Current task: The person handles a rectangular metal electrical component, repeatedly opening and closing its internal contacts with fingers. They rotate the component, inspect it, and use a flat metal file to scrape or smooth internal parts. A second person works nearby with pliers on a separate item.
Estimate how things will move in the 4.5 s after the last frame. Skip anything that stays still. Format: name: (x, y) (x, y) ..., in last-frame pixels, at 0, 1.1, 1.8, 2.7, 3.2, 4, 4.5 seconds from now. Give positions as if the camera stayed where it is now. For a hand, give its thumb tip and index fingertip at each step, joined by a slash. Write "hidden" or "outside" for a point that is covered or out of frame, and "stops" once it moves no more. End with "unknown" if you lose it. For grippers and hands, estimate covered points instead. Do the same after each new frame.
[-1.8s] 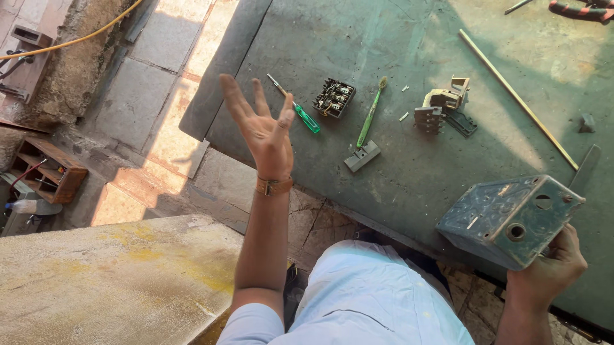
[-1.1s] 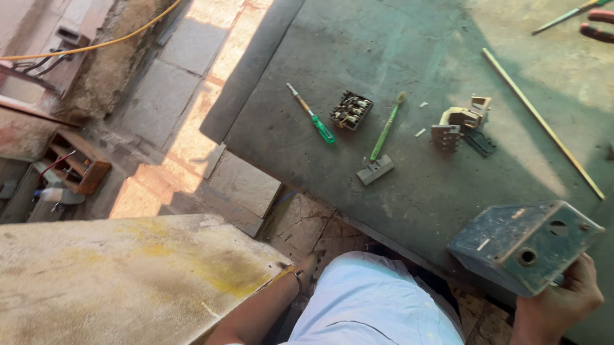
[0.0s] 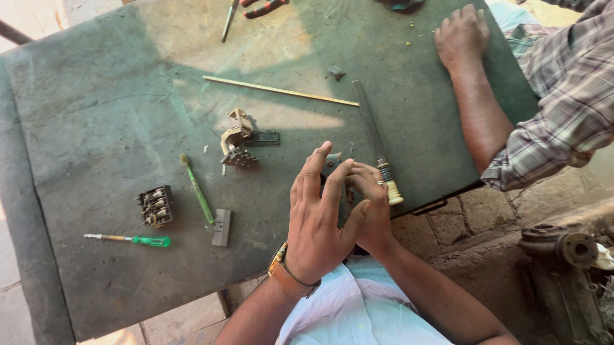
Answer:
blue metal starter box with contacts: (340, 195) (334, 189) (334, 185) (331, 181) (333, 182) (330, 183) (329, 185)
left hand: (360, 203)/(346, 160) (344, 194)/(343, 159) (344, 188)/(340, 154) (345, 188)/(349, 160) (347, 188)/(352, 162) (342, 189)/(349, 164) (342, 190)/(348, 166)

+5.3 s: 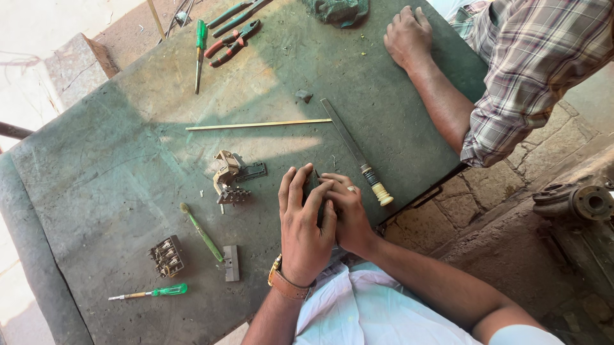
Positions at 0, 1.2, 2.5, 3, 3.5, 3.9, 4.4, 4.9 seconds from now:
blue metal starter box with contacts: (318, 202) (320, 204) (295, 216) (304, 215) (313, 214) (318, 211) stops
small folded piece of sandpaper: hidden hidden (360, 186) (344, 199) hidden hidden hidden hidden
left hand: (328, 205)/(328, 182) (329, 205)/(331, 183) (275, 214)/(266, 182) (286, 211)/(283, 180) (310, 208)/(303, 175) (315, 203)/(310, 170) stops
right hand: (321, 208)/(316, 196) (322, 209)/(316, 198) (358, 186)/(357, 182) (350, 200)/(342, 185) (321, 221)/(316, 215) (313, 215)/(302, 199) (312, 212)/(300, 196) (306, 209)/(305, 192)

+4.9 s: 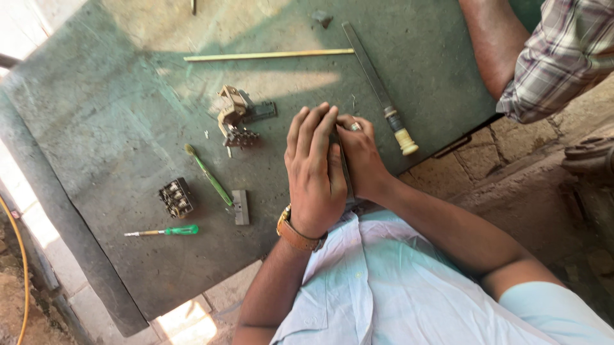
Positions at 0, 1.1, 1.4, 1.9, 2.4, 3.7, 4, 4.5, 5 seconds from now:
right hand: (320, 156)/(319, 137) (318, 156)/(316, 136) (318, 154)/(314, 143) (322, 156)/(313, 144) (317, 152)/(309, 137) (322, 159)/(317, 146) (323, 163)/(317, 152) (345, 180)/(326, 172) (347, 177)/(325, 165)

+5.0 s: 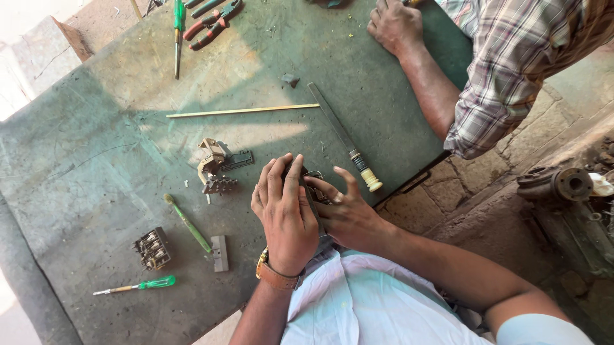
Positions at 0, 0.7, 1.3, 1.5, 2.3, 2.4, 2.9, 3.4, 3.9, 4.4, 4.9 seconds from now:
left hand: (300, 190)/(298, 157) (308, 187)/(299, 157) (307, 187)/(298, 157) (307, 187)/(298, 157) (314, 189)/(297, 155) stops

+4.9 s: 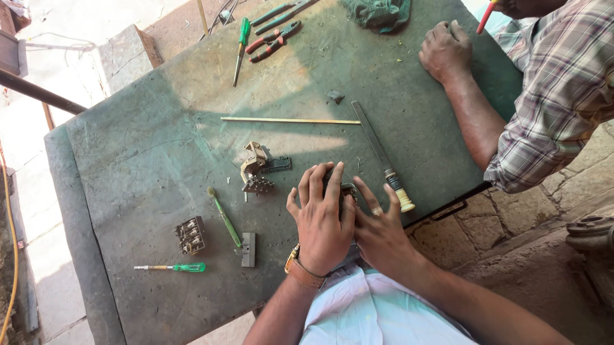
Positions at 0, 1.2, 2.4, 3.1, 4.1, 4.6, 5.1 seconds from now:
blue metal starter box with contacts: (342, 203) (342, 204) (335, 210) (337, 213) (336, 209) (334, 208) (329, 209)
small folded piece of sandpaper: hidden hidden (369, 194) (358, 213) (369, 206) (384, 205) (380, 202)
left hand: (349, 200)/(339, 165) (350, 199)/(341, 164) (345, 203)/(339, 167) (344, 205)/(347, 180) (344, 204)/(345, 184) (337, 201)/(339, 177) (333, 204)/(322, 173)
right hand: (353, 227)/(336, 205) (351, 223)/(335, 200) (367, 196)/(362, 182) (399, 213)/(359, 202) (388, 227)/(372, 193) (397, 220)/(385, 190) (393, 214)/(380, 191)

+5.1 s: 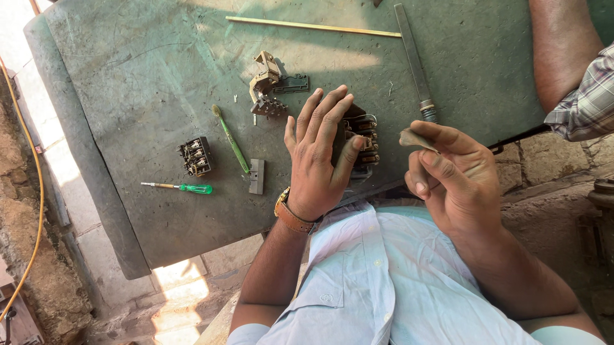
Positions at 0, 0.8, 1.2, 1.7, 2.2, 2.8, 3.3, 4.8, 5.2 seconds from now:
blue metal starter box with contacts: (352, 143) (352, 146) (345, 147) (365, 142) (370, 141) (369, 139) (371, 140) (369, 140) (370, 145)
small folded piece of sandpaper: (416, 140) (399, 133) hidden hidden hidden hidden hidden hidden hidden
left hand: (358, 137)/(349, 97) (351, 138)/(344, 98) (329, 140)/(332, 98) (366, 135)/(365, 96) (376, 131)/(376, 97) (378, 131)/(374, 95) (378, 129)/(375, 96) (381, 131)/(385, 96) (379, 132)/(385, 97)
right hand: (431, 156)/(419, 127) (408, 164)/(410, 123) (371, 146)/(368, 134) (360, 163)/(355, 148) (370, 166)/(359, 140) (370, 176)/(361, 156) (376, 173)/(361, 152) (387, 171)/(372, 147) (387, 171)/(373, 145)

